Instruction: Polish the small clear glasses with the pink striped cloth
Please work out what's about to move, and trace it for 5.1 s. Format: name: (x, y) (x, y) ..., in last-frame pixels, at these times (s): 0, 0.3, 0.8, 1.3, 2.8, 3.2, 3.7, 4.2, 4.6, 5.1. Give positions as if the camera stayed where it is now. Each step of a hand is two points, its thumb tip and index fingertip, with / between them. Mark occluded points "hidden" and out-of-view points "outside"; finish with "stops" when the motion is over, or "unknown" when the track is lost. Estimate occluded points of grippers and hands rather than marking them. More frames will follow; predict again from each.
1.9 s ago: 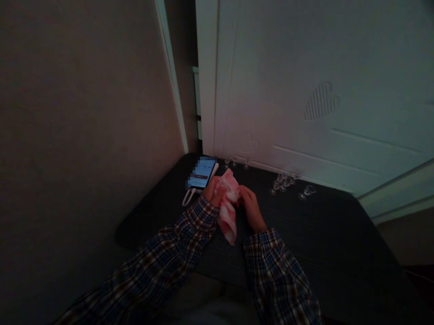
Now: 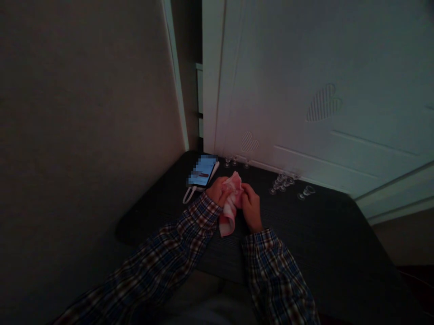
pink striped cloth: (231, 200) (231, 199) (229, 197) (229, 204) (228, 211) (229, 209) (230, 211) stops
small clear stemmed glass: hidden hidden hidden hidden (237, 191) (241, 191) (245, 190) stops
left hand: (231, 190)/(228, 180) (229, 188)/(226, 179) (226, 186)/(223, 176) (232, 192)/(229, 181) (236, 195)/(231, 185) (233, 193)/(230, 181) (233, 194)/(232, 183) (235, 193)/(237, 192) stops
right hand: (245, 195)/(238, 189) (244, 197)/(241, 186) (238, 195)/(237, 185) (237, 192)/(233, 189) (242, 196)/(238, 193) (237, 195)/(236, 190) (237, 195)/(236, 191) (245, 191)/(244, 190) stops

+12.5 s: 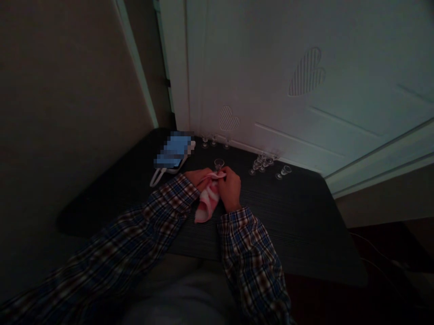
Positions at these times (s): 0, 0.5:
pink striped cloth: (208, 197) (204, 185)
left hand: (211, 180)/(213, 177) (201, 168)/(204, 162)

